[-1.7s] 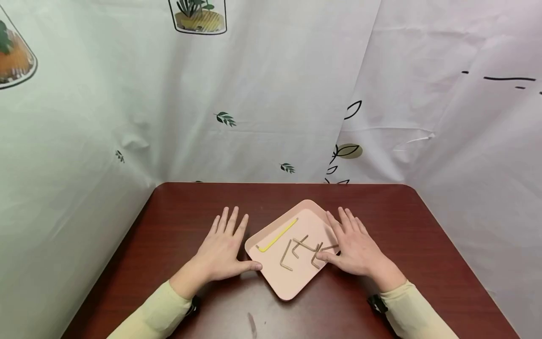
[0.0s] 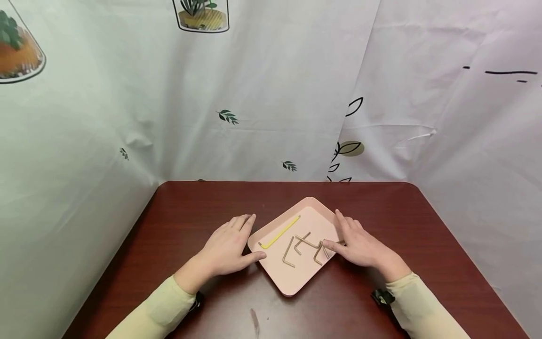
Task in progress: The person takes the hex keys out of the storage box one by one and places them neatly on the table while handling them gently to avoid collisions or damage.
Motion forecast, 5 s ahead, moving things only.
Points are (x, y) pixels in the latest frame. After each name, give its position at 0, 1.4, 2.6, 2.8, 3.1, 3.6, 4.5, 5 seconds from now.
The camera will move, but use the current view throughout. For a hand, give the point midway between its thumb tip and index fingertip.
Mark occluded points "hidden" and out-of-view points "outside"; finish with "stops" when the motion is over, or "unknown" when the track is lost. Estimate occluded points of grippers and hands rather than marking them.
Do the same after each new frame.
left hand: (254, 236) (262, 244) (267, 242) (269, 242) (273, 242) (273, 242) (277, 241) (279, 240)

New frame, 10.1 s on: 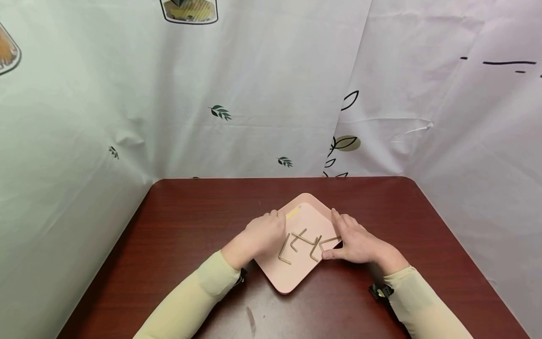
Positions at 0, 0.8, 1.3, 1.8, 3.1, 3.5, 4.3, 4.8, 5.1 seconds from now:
long yellow hex key: (281, 223) (268, 218) (257, 214) (246, 213) (234, 221) stops
left hand: (278, 230) (260, 225) (250, 224) (238, 220) (227, 224) (230, 227) stops

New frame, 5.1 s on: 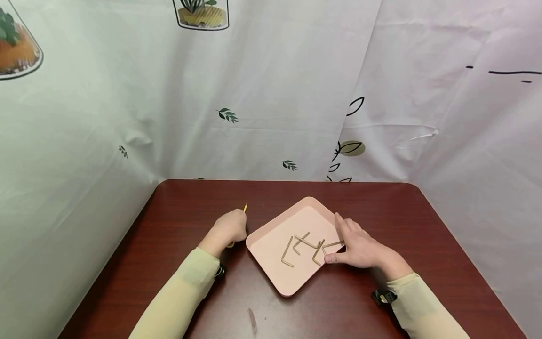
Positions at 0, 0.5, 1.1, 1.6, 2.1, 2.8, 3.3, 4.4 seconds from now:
left hand: (236, 231) (236, 234) (237, 229) (237, 219) (242, 217) (252, 217) (256, 218) (269, 229)

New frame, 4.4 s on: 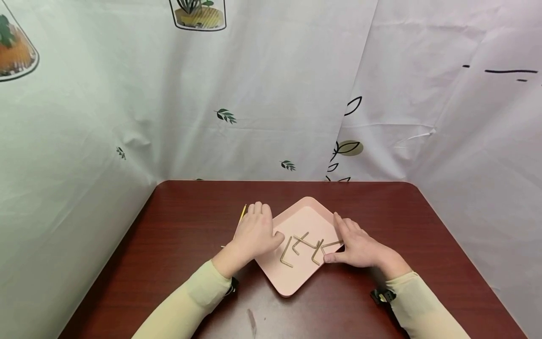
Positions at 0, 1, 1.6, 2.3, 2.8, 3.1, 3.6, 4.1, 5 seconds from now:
left hand: (268, 229) (277, 240) (279, 249) (281, 254) (282, 257) (282, 256) (280, 248) stops

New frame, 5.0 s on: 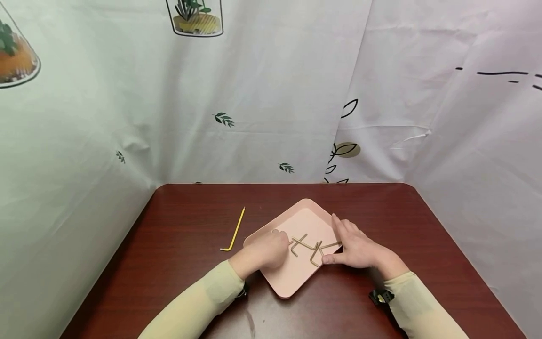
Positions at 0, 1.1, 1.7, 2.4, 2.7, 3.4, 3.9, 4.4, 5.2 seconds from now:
small metal hex key: (285, 248) (281, 241) (278, 234) (267, 229) (262, 227) (251, 224) (242, 223) (231, 222) (221, 223)
left hand: (278, 250) (274, 245) (270, 239) (259, 236) (253, 234) (243, 231) (234, 228) (224, 229) (213, 227)

